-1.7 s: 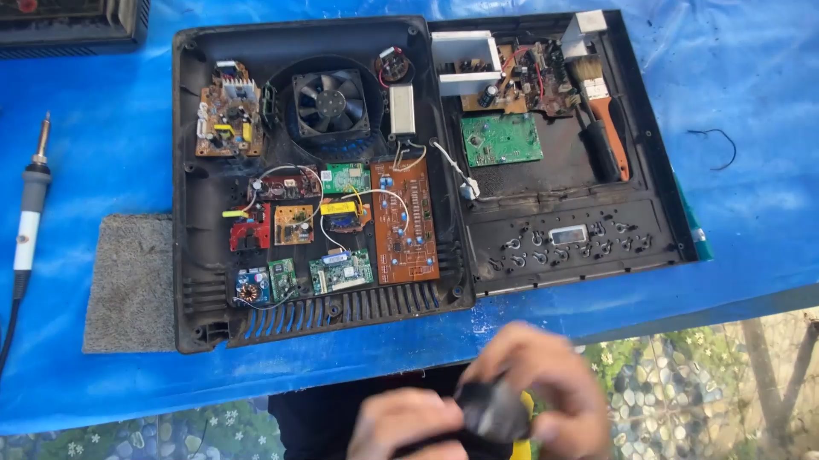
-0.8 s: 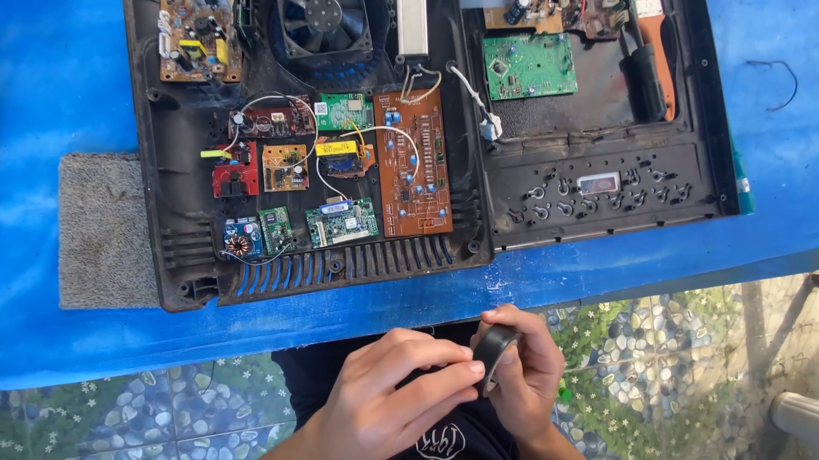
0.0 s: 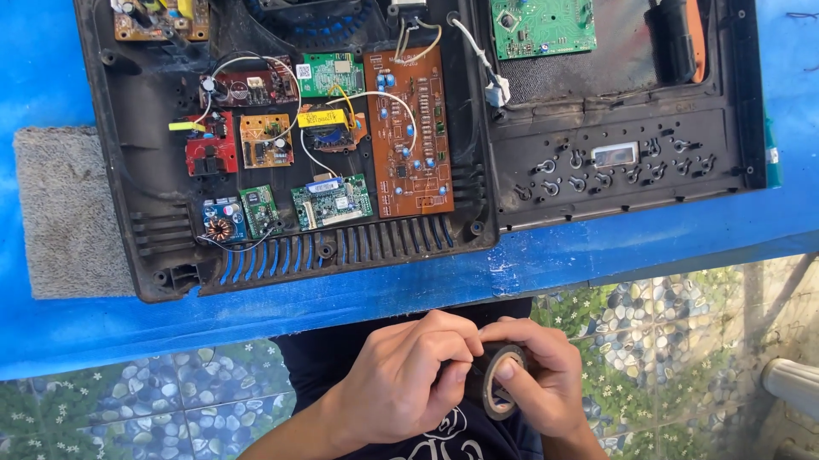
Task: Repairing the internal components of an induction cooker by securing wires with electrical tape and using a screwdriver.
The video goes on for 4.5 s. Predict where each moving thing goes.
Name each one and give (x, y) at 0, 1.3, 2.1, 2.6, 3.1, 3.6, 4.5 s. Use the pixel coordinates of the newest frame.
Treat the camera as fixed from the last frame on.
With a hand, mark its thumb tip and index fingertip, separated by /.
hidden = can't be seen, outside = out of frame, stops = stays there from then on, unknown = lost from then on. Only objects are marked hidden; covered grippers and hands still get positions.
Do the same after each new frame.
black electrical tape roll: (500, 379) (517, 362) (519, 380) (528, 399) (538, 402) (535, 395) (570, 350)
left hand: (461, 360)/(460, 358) (474, 383)/(492, 373) (486, 392)/(481, 407) (492, 414)/(493, 433) (495, 425)/(494, 441) (500, 404)/(482, 391) (464, 367)/(482, 363)
right hand: (498, 362)/(476, 344) (520, 360)/(503, 326) (523, 378)/(533, 343) (527, 416)/(549, 370) (541, 425)/(563, 376) (530, 405)/(565, 375) (592, 352)/(586, 324)

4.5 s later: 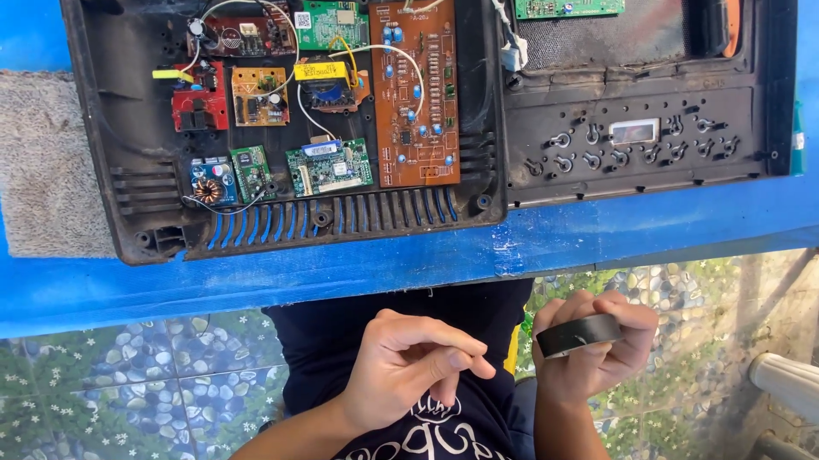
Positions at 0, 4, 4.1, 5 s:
black electrical tape roll: (578, 336) (607, 312) (607, 314) (592, 306)
right hand: (602, 339)/(597, 310) (632, 313)/(624, 281) (633, 313)/(623, 282) (614, 303)/(607, 281)

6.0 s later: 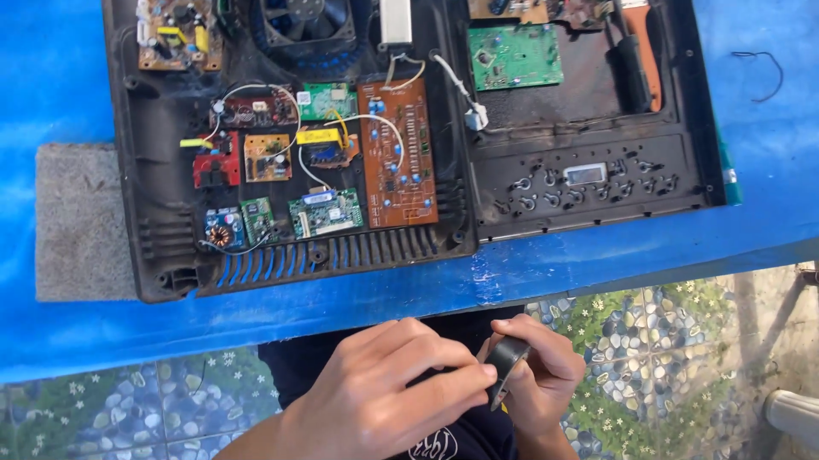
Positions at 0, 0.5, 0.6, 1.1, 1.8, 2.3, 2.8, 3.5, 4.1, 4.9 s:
black electrical tape roll: (507, 369) (480, 361) (477, 364) (481, 367) (479, 362) (475, 372) (493, 361) (492, 372) (498, 371) (458, 338)
left hand: (486, 390)/(489, 374) (442, 348)/(435, 364) (432, 344)/(429, 367) (437, 356)/(433, 359) (439, 349)/(437, 356) (420, 366)/(422, 374) (452, 365)/(448, 348) (444, 352)/(443, 359) (460, 364)/(465, 357) (404, 342)/(400, 349)
right hand: (511, 362)/(493, 324) (479, 352)/(481, 319) (476, 355)/(477, 322) (475, 352)/(466, 329) (476, 358)/(489, 319) (468, 361)/(462, 332) (488, 345)/(486, 315) (485, 369)/(498, 329) (497, 362)/(506, 327) (458, 315)/(442, 287)

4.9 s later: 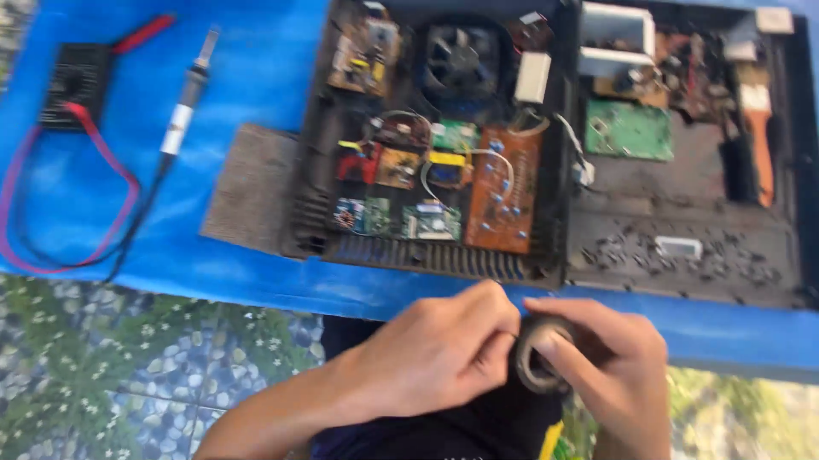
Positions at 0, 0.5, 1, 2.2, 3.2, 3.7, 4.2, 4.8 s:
black electrical tape roll: (545, 354) (558, 333) (548, 346) (553, 330) (560, 331) (557, 331) (542, 321) (547, 309)
left hand: (502, 339)/(500, 342) (519, 327)/(530, 310) (509, 325)/(513, 325) (513, 317)/(524, 307) (518, 322)/(528, 311) (511, 331)/(514, 336) (519, 369)/(494, 352) (500, 369)/(518, 340)
right hand: (543, 338)/(530, 311) (553, 316)/(554, 285) (545, 334)/(557, 296) (551, 316)/(558, 286) (562, 311)/(554, 287) (548, 315)/(549, 290) (527, 303)/(533, 277) (541, 300)/(540, 265)

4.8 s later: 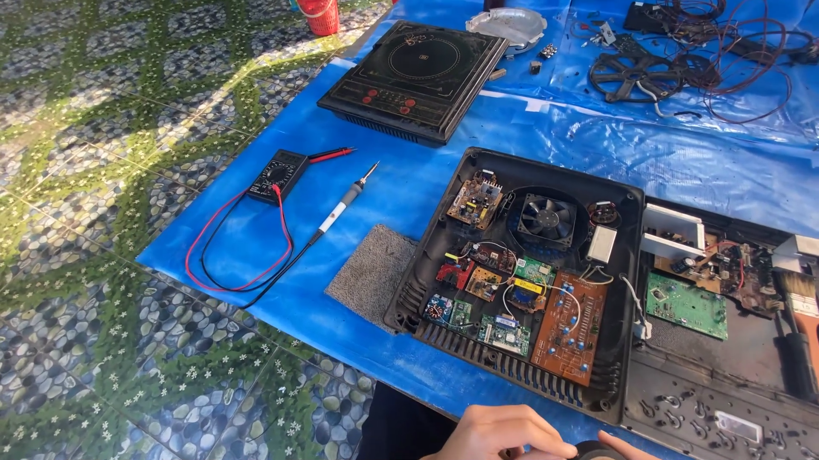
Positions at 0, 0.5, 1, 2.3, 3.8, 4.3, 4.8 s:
black electrical tape roll: (596, 452) outside outside outside (559, 454) outside (576, 315)
left hand: outside/(573, 442) (559, 455)/outside (555, 454)/(552, 456) (342, 289)/(313, 328) (345, 269)/(335, 307) (334, 261)/(328, 304) (566, 356)/(556, 263)
right hand: (588, 455)/(590, 418) outside/(589, 431) outside/(575, 444) outside/(555, 443) (548, 446)/(556, 430) (556, 445)/(553, 427) (597, 296)/(586, 272)

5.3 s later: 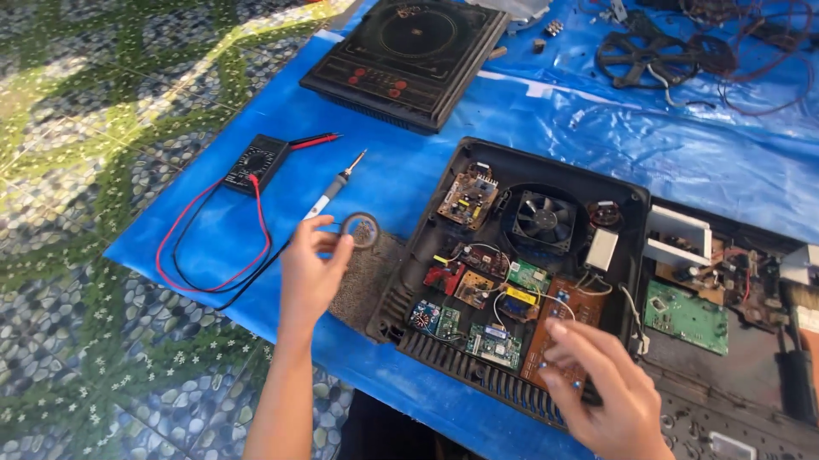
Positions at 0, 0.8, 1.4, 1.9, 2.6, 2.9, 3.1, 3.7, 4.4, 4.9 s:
black electrical tape roll: (360, 231) (374, 263) stops
gray and white soldering iron: (334, 188) (334, 188) (334, 188) (334, 188) (340, 173) (338, 132) (351, 123) (354, 136) (349, 169) (349, 169)
left hand: (347, 237)/(334, 219) (365, 241)/(360, 252) (367, 241)/(367, 255) (366, 245)/(366, 260) (325, 201)/(316, 197) (324, 165)/(317, 167) (340, 151)/(335, 155) (342, 166)/(337, 168) (377, 213)/(370, 208) (398, 264)/(390, 249)
right hand: (547, 367)/(555, 323) (531, 393)/(526, 360) (509, 401)/(505, 385) (509, 403)/(504, 387) (509, 400)/(505, 384) (508, 400)/(504, 384) (510, 398)/(504, 384) (509, 401)/(505, 387) (505, 402)/(503, 388) (505, 404)/(499, 391)

